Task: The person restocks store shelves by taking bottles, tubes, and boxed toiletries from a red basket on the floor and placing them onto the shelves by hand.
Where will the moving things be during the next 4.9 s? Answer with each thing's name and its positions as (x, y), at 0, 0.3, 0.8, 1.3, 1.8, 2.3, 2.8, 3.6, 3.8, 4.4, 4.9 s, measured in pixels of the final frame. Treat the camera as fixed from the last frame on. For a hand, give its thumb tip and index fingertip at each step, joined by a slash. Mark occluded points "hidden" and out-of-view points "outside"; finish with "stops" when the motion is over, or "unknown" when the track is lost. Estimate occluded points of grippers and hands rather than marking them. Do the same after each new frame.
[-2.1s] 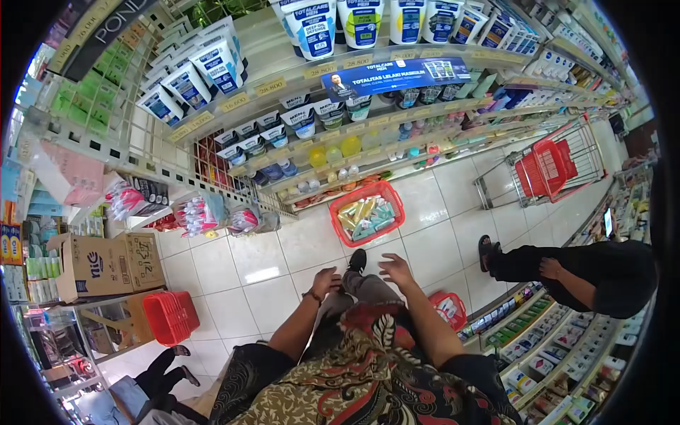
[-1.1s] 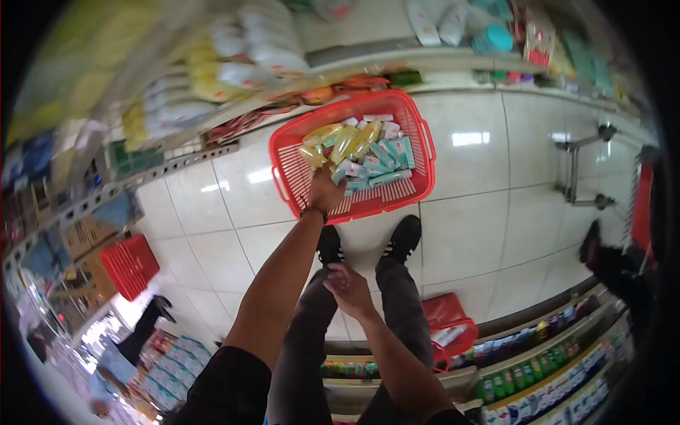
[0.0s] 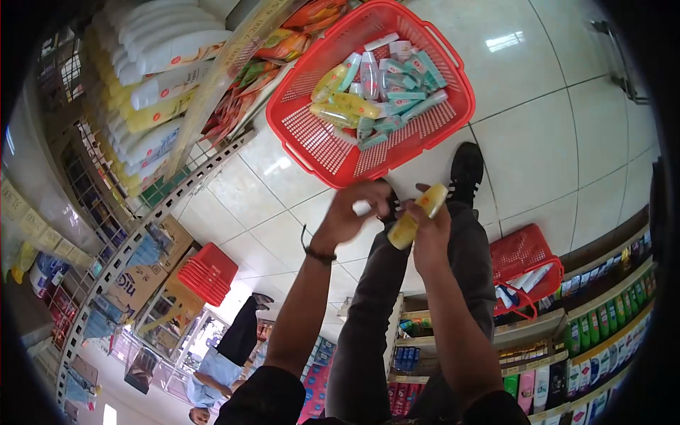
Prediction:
yellow bottle: (418, 216) (419, 204) (430, 206) (413, 216) (377, 233) (364, 242) (363, 241) (365, 238) (363, 237) (370, 235) (372, 234)
yellow bottle: (353, 105) (359, 104) (342, 109) (350, 92) (318, 232) (171, 238) (153, 145) hidden hidden hidden hidden
yellow bottle: (335, 116) (335, 116) (334, 106) (329, 98) (325, 234) (311, 259) (315, 254) (314, 251) (313, 250) (323, 246) (325, 246)
left hand: (384, 213)/(385, 197) (370, 96)/(366, 107) (338, 105)/(324, 107) (349, 91)/(342, 90) (361, 235)/(337, 225) (200, 235)/(171, 221) (129, 159)/(113, 151) (117, 116)/(106, 108) (116, 116)/(105, 107) (104, 116)/(103, 107) (117, 94)/(116, 107)
right hand: (411, 203)/(418, 186) (414, 196)/(417, 189) (420, 202)/(422, 196) (410, 207)/(412, 198) (386, 216)/(384, 212) (363, 233)/(365, 216) (357, 234)/(363, 222) (359, 229)/(366, 217) (358, 230)/(365, 216) (362, 230)/(369, 217) (363, 227)/(372, 216)

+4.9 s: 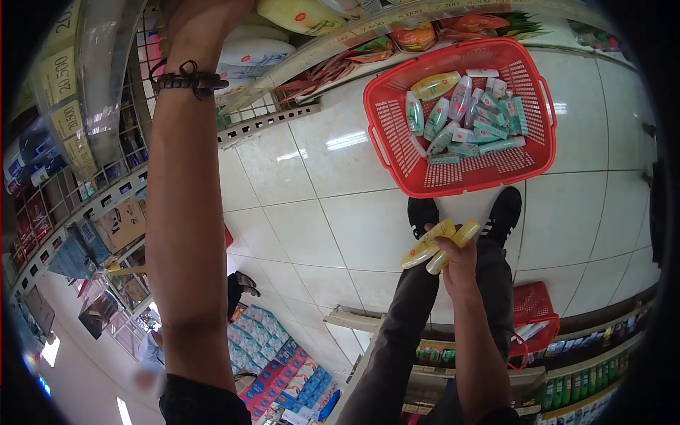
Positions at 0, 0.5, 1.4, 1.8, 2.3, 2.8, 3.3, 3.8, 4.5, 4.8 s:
yellow bottle: (453, 246) (445, 246) (447, 246) (445, 246) (445, 246) (445, 240) (429, 231) (381, 210) (262, 35) (270, 34)
yellow bottle: (428, 244) (420, 245) (418, 243) (249, 134) hidden hidden hidden hidden hidden hidden
left hand: outside outside (421, 266)/(417, 243) (246, 140)/(218, 119) (251, 22)/(237, 0) (227, 20)/outside (409, 206)/(395, 167) (381, 204)/(376, 182) (247, 25)/(224, 5) (247, 31)/(233, 6)
right hand: (437, 237)/(444, 229) (428, 238)/(437, 228) (432, 242)/(435, 230) (429, 238)/(437, 234) (429, 238)/(439, 231) (431, 233)/(442, 226) (421, 244)/(425, 225) (414, 241)/(414, 221) (428, 233)/(425, 223) (429, 232)/(426, 223)

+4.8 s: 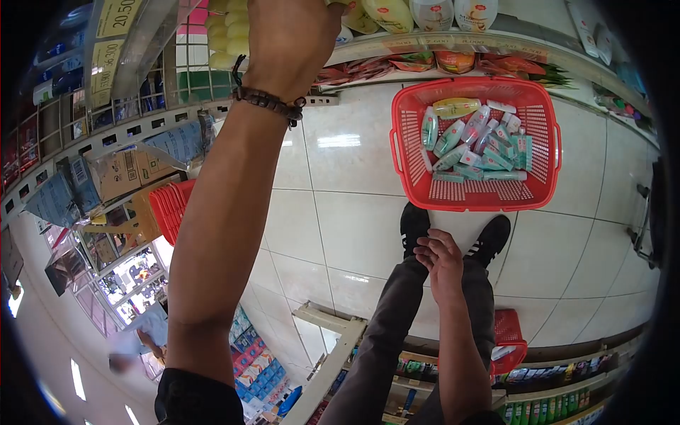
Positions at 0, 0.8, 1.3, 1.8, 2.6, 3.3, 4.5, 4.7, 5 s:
yellow bottle: (456, 107) (456, 107) (456, 107) (456, 107) (456, 107) (456, 107) (439, 141) (354, 110) (312, 39)
left hand: (336, 3)/outside outside outside outside outside outside (448, 148)/(438, 124) (373, 121)/(338, 81) (340, 35)/(289, 35)
right hand: (433, 241)/(429, 232) (436, 235)/(431, 226) (440, 232)/(435, 223) (451, 224)/(446, 216) (463, 218)/(459, 210) (468, 213)/(463, 205) (474, 243)/(470, 236) (459, 242)/(455, 235) (446, 242)/(442, 236)

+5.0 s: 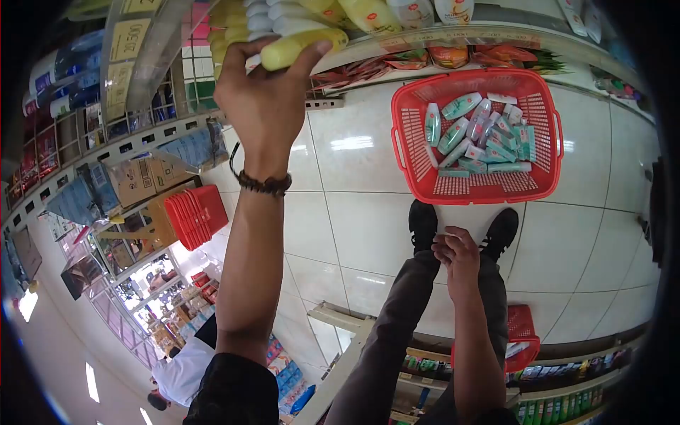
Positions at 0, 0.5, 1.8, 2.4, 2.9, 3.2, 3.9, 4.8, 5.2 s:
yellow bottle: (303, 48) (352, 18) stops
green and white bottle: (453, 136) (453, 136) (453, 136) (453, 136) (453, 136) (460, 129) (459, 241) outside hidden
green and white bottle: (456, 154) (456, 154) (456, 154) (456, 154) (456, 154) (454, 167) (443, 221) (489, 268) (472, 252)
left hand: (323, 43)/(279, 47) (320, 24)/(291, 20) (260, 47)/(250, 33) (258, 51)/(243, 33) (443, 159)/(441, 141) (465, 141)/(459, 116) (473, 243)/(460, 220) (484, 265)/(494, 244) (467, 247)/(478, 224)
right hand: (450, 235)/(446, 229) (447, 236)/(445, 229) (441, 234)/(438, 228) (441, 233)/(439, 226) (449, 231)/(446, 225) (479, 228)/(475, 220) (467, 246)/(471, 216) outside unknown

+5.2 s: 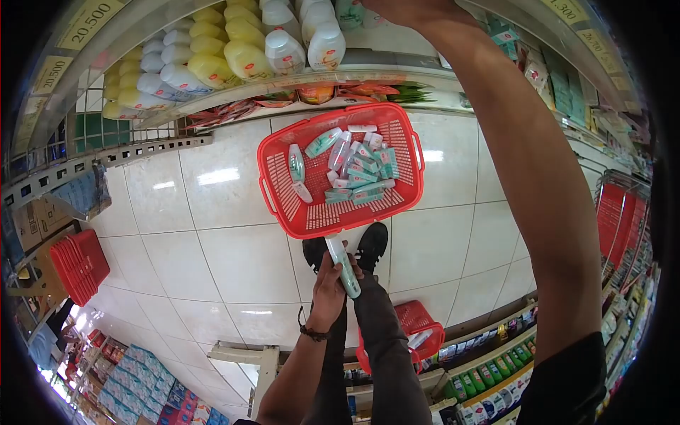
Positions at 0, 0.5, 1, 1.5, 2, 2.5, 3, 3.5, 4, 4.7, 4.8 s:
green and white bottle: (343, 267) (341, 258) (367, 178) (358, 24) hidden hidden hidden hidden hidden hidden hidden
green and white bottle: (323, 142) (323, 142) (323, 142) (323, 142) (323, 142) (323, 142) (335, 151) (396, 62) (359, 33) (355, 24) (355, 24)
green and white bottle: (296, 164) (296, 164) (296, 164) (296, 164) (296, 164) (306, 157) (322, 166) (325, 192) (344, 226) (370, 155) (401, 120)
left hand: (338, 264)/(344, 242) (336, 254)/(343, 236) (381, 196)/(343, 149) (372, 299)/(357, 283) (330, 233)/(319, 220) (314, 161)/(298, 158) (338, 176)/(322, 169) (362, 181)/(335, 182) (354, 231)/(339, 209) (374, 165)/(352, 132) (385, 138)/(382, 103)
right hand: outside outside (377, 179)/(368, 153) (371, 16)/outside (399, 69)/(404, 40) (384, 262)/(388, 242) (375, 229)/(383, 209) (400, 69)/(411, 30) (374, 35)/outside (375, 79)/(387, 36) (392, 127)/(393, 96)

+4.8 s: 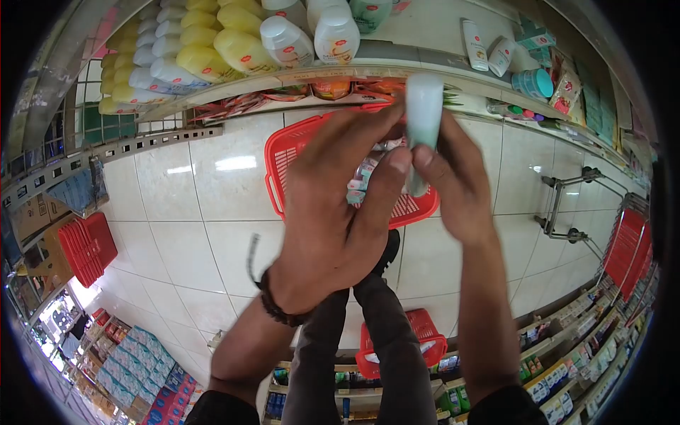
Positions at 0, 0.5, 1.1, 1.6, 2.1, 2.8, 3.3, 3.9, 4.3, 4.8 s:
green and white bottle: (422, 130) (344, 278) (417, 205) (393, 31) (375, 23) (375, 28) (375, 28) (375, 28) (375, 28) hidden
mint green tube: (388, 191) (388, 191) (388, 191) (388, 191) (388, 191) (388, 191) (381, 195) (446, 107) (405, 45) (364, 39)
left hand: (399, 157)/(398, 111) outside outside outside outside outside (341, 312)/(334, 304) (335, 396)/(329, 392) (329, 394)/(326, 391) (327, 391)/(324, 387)
right hand: (410, 141)/(413, 100) (332, 289)/(343, 272) (397, 216)/(431, 190) (401, 48)/(413, 17) (388, 37)/(403, 9) (412, 59)/(430, 41) (400, 194)/(398, 187) (483, 122)/(478, 95) (410, 22)/(435, 41) (361, 15)/(406, 31)

